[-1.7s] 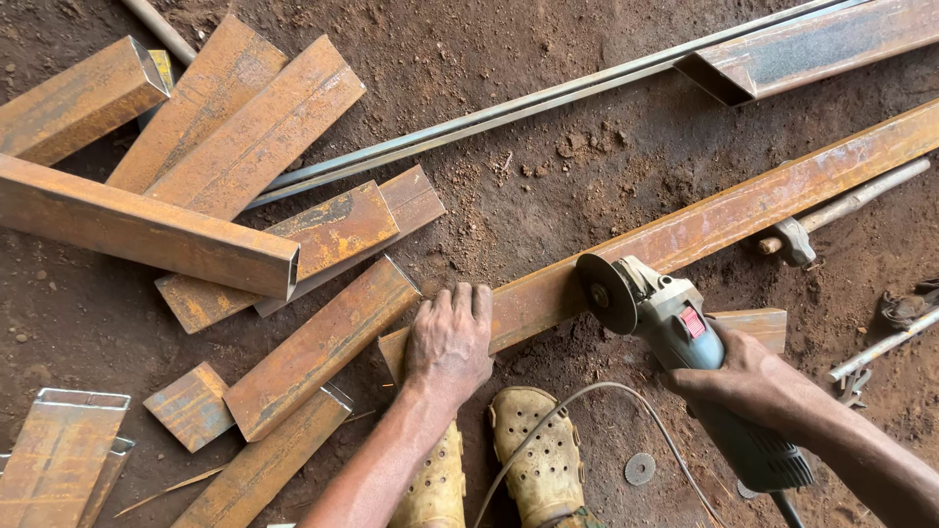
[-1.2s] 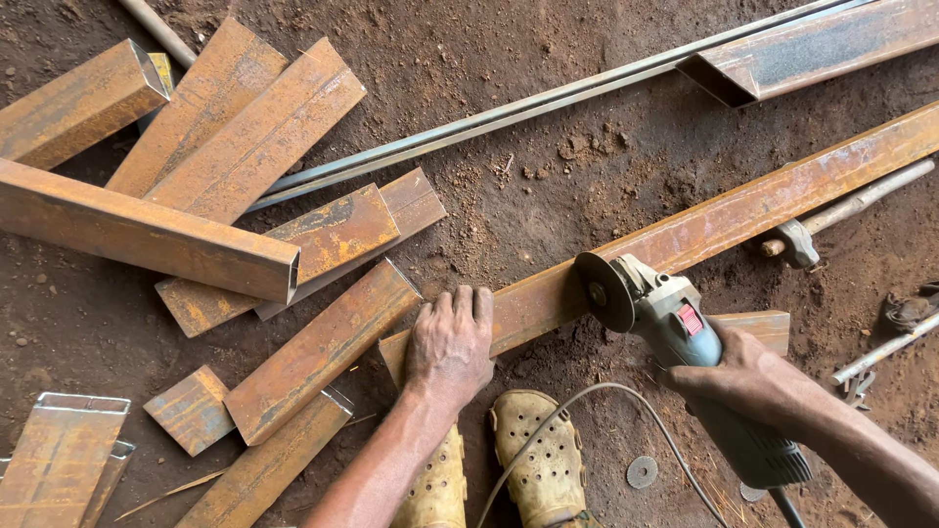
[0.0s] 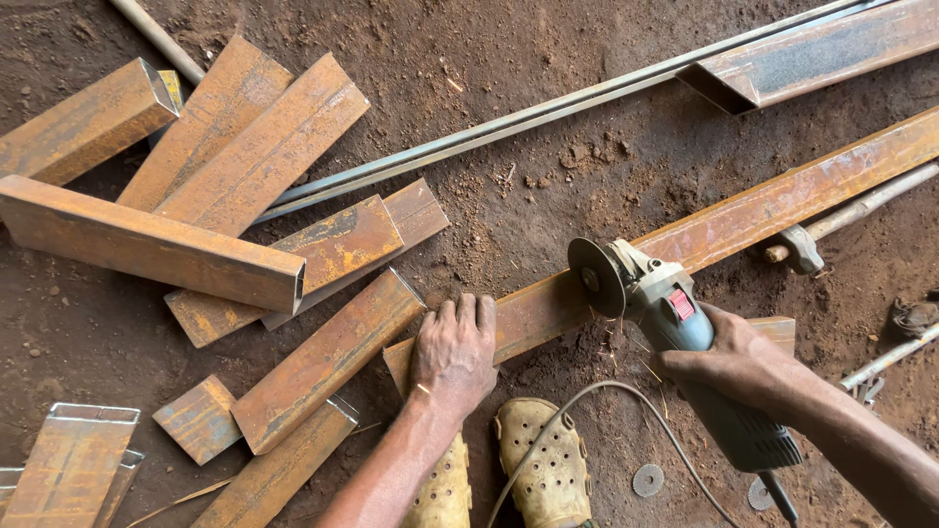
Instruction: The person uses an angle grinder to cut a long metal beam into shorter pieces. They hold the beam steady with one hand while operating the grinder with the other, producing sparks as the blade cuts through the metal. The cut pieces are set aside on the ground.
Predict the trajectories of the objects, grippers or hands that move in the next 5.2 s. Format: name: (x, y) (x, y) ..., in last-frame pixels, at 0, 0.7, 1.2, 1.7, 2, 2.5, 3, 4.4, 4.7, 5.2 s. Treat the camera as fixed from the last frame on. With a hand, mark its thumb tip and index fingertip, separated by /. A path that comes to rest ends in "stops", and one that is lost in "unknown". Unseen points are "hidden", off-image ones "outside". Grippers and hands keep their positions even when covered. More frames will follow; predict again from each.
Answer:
angle grinder: (681, 334) (689, 358) (699, 389) (691, 389) (689, 389) (734, 377) (788, 391) (722, 409) (723, 395) (721, 389)
long rusty metal beam: (693, 242) (697, 241) (695, 241) (697, 240) (696, 242) (716, 237) (675, 278) (687, 271) stops
left hand: (478, 352)/(477, 305) (473, 347)/(476, 300) (469, 350)/(471, 299) (472, 356)/(470, 298) (472, 358)/(470, 298) (514, 384)/(496, 336) (500, 373)/(513, 329) (482, 356)/(486, 346) (482, 360)/(485, 348) (480, 365)/(492, 347)
right hand: (663, 364)/(683, 326) (672, 386)/(690, 353) (680, 417)/(698, 381) (669, 415)/(689, 383) (668, 414)/(688, 378) (710, 410)/(719, 385) (761, 431)/(772, 399) (701, 445)/(721, 388) (704, 436)/(720, 384) (712, 430)/(728, 380)

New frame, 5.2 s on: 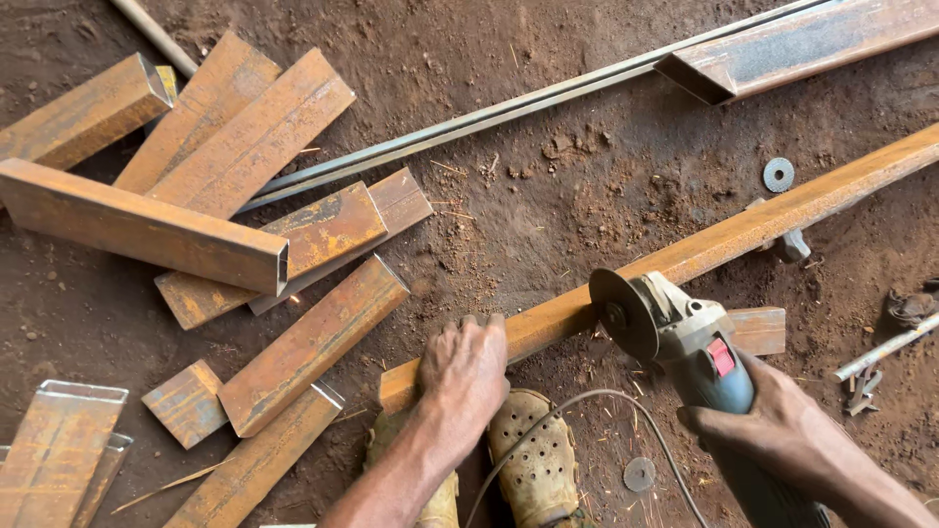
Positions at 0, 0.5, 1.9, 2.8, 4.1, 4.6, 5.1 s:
angle grinder: (713, 381) (757, 372) (712, 359) (706, 356) (733, 368) (732, 411) (689, 411)
long rusty metal beam: (675, 258) (661, 243) (673, 232) (678, 232) (671, 218) (664, 260) (659, 256)
left hand: (469, 357)/(481, 340) (472, 364)/(464, 281) (449, 308)/(471, 292) (462, 327)/(477, 292) (465, 334)/(467, 296) (481, 406)/(456, 337) (465, 373)/(459, 287)
right hand: (704, 422)/(721, 373) (738, 410)/(749, 389) (691, 399)/(709, 363) (685, 392)/(703, 362) (707, 414)/(720, 374) (714, 453)/(732, 398) (665, 441)/(692, 376)

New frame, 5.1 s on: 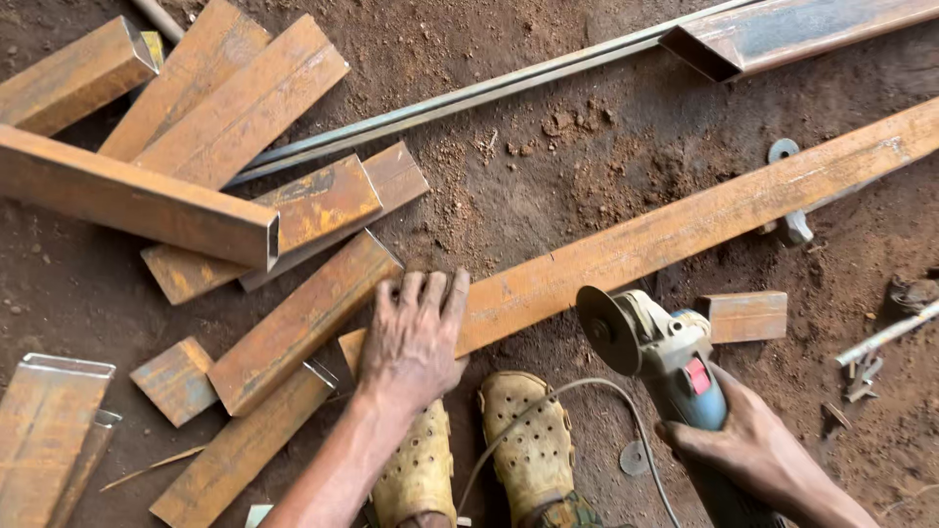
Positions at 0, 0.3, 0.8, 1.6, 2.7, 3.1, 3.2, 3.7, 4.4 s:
angle grinder: (687, 396) (685, 386) (687, 384) (685, 366) (679, 338) (674, 335) (682, 348) stops
long rusty metal beam: (660, 238) (664, 234) (664, 234) (669, 234) (682, 228) stops
left hand: (460, 356)/(455, 269) (431, 328)/(458, 250) (435, 328)/(462, 261) (443, 336)/(461, 267) (451, 340)/(465, 270) (453, 342)/(464, 271) (451, 341)/(463, 271) (449, 333)/(460, 270) (444, 326)/(460, 277)
right hand: (662, 426)/(691, 362) (664, 423)/(693, 363) (661, 417)/(700, 358) (649, 396)/(680, 363) (651, 368)/(679, 339) (652, 368)/(675, 339) (653, 380)/(678, 350) stops

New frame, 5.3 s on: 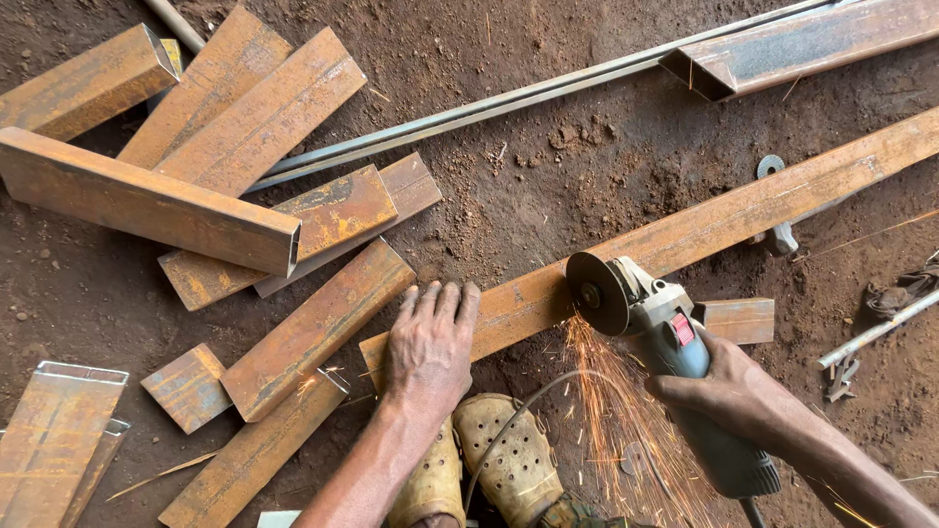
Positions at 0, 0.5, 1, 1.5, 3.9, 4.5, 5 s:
angle grinder: (678, 355) (677, 356) (708, 353) (870, 368) (791, 262) (690, 361) (660, 356)
long rusty metal beam: (672, 243) (672, 240) (745, 212) (769, 200) (673, 226) (714, 204) (675, 222)
short rusty metal tube piece: hidden hidden (455, 335) (657, 258) (547, 283) (487, 295) (459, 308)
left hand: (449, 336)/(465, 281) (445, 338)/(464, 281) (427, 370)/(422, 296) (622, 297)/(644, 220) (524, 300)/(532, 252) (491, 333)/(494, 250) (480, 342)/(477, 260)
right hand: (654, 387)/(674, 356) (654, 388)/(671, 359) (689, 384)/(695, 370) (846, 388)/(828, 371) (803, 343)/(793, 331) (675, 384)/(688, 337) (658, 386)/(677, 332)

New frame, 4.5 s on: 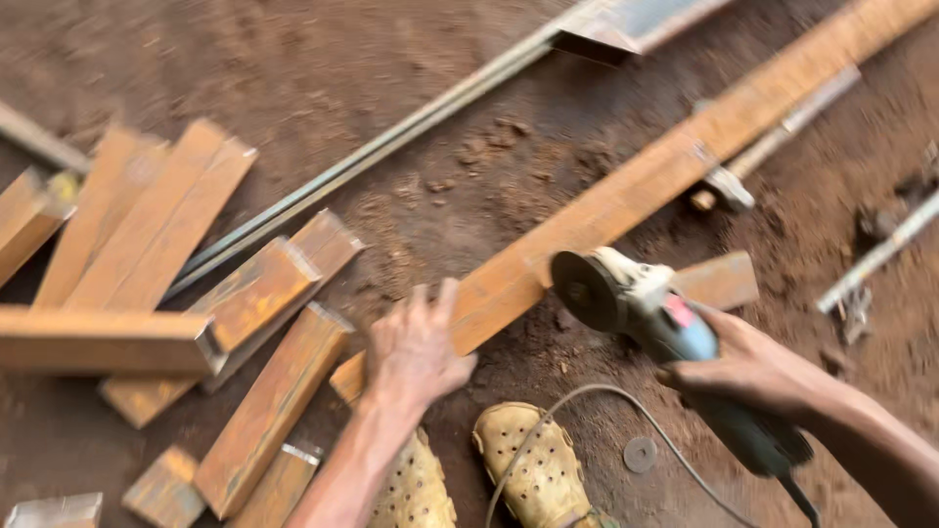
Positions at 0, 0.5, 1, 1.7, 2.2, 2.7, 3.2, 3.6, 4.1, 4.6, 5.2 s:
angle grinder: (675, 340) (645, 340) (621, 317) (601, 281) (687, 319) (685, 334) (686, 331) (680, 314) (668, 295) (671, 303) (666, 297)
long rusty metal beam: (660, 169) (628, 196) (642, 187) (657, 171) (638, 191) (636, 198) (637, 199) (641, 195) stops
short rusty metal tube piece: (455, 320) (432, 338) (437, 336) (430, 335) (362, 225) (346, 209) stops
left hand: (463, 359)/(444, 276) (454, 370)/(432, 289) (456, 375)/(431, 288) (446, 375)/(426, 289) (432, 275)/(376, 165) (445, 335)/(447, 281) (451, 329)/(452, 279) (453, 327)/(454, 280) (461, 327)/(453, 280) (458, 328)/(454, 280) (453, 329)/(453, 280)
right hand: (659, 371)/(672, 312) (643, 376)/(662, 308) (618, 350)/(641, 288) (591, 311)/(589, 278) (671, 359)/(679, 311) (671, 370)/(682, 307) (664, 366)/(686, 317) (658, 350)/(682, 313) (641, 332)/(670, 296) (651, 341)/(673, 303) (648, 334)/(674, 301)

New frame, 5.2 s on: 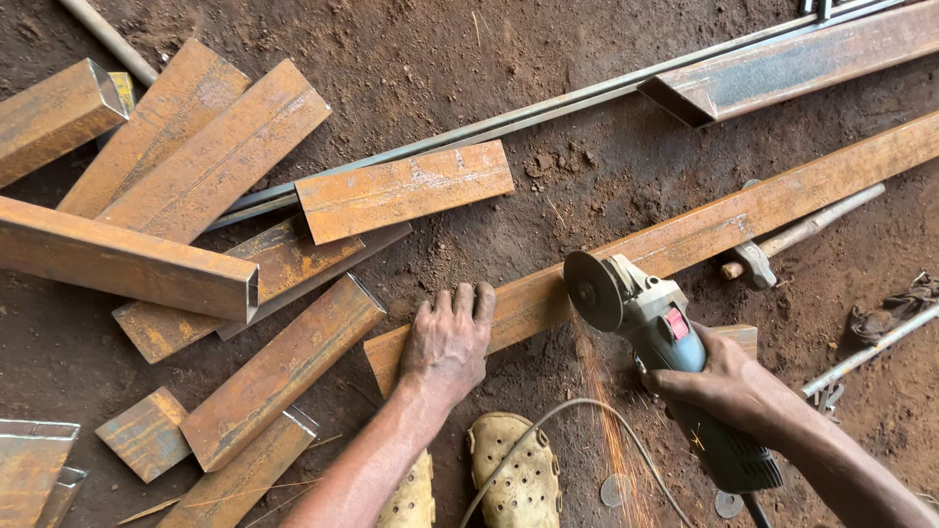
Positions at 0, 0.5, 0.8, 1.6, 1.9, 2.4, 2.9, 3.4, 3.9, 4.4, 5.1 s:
angle grinder: (672, 349) (671, 348) (675, 363) (665, 354) (665, 355) (663, 352) (662, 349) (661, 351) (671, 372) (669, 375) (664, 370)
right hand: (651, 380)/(675, 354) (654, 383)/(674, 357) (651, 393)/(672, 360) (647, 385)/(662, 350) (646, 388)/(661, 356) (648, 383)/(666, 350) (641, 379)/(662, 348) (645, 380)/(670, 351) (657, 406)/(676, 375) (654, 407)/(672, 378) (648, 401)/(665, 371)

